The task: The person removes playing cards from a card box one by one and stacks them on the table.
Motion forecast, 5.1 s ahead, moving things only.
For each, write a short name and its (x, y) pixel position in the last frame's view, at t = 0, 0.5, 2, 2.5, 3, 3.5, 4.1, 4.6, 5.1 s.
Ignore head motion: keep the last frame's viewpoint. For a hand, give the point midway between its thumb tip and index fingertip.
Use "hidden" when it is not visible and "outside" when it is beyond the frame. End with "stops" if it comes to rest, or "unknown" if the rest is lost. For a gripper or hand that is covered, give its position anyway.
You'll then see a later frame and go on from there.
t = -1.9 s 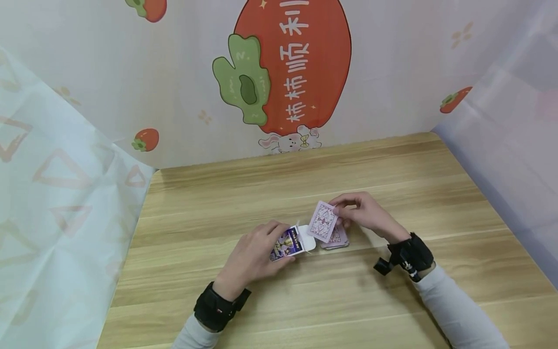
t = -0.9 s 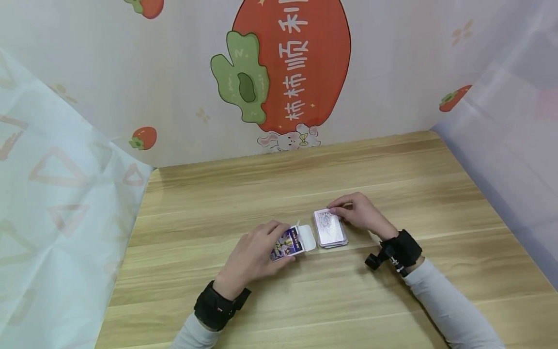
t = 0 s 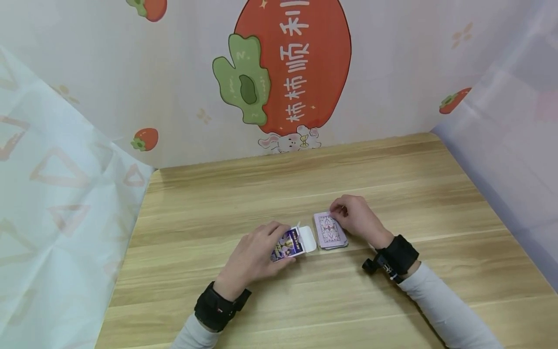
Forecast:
pink-backed playing card: hidden hidden (303, 239) (306, 240) (309, 233) (311, 229) (325, 224) stops
right hand: (328, 216) (321, 219) (303, 247) (307, 241) (315, 233) (321, 221) (330, 211) stops

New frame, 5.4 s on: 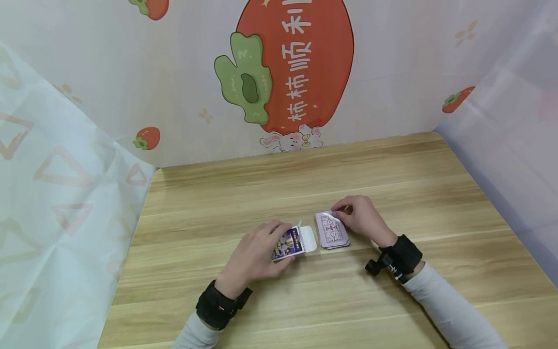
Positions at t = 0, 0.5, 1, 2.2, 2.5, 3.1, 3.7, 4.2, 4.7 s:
pink-backed playing card: hidden hidden hidden hidden (311, 244) (311, 243) (309, 239) (310, 237) (312, 230)
left hand: (289, 244) (289, 244) (288, 246) (295, 249) (298, 251) (298, 252) (296, 250) (292, 245) (289, 242)
right hand: (330, 215) (331, 216) (325, 218) (310, 241) (307, 248) (308, 247) (307, 248) (310, 240) (318, 230)

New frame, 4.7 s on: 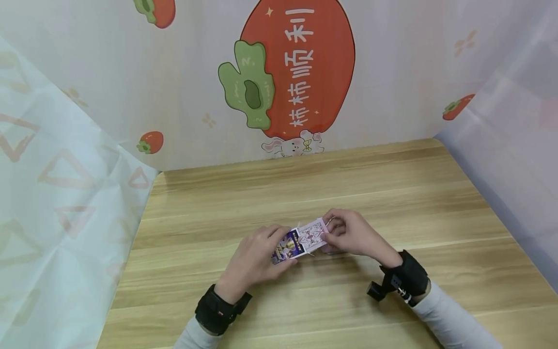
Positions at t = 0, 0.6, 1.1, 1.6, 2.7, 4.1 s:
pink-backed playing card: (313, 235) (320, 225) (328, 228) stops
right hand: (319, 234) (329, 220) (331, 215) (332, 215) (329, 219) (305, 244)

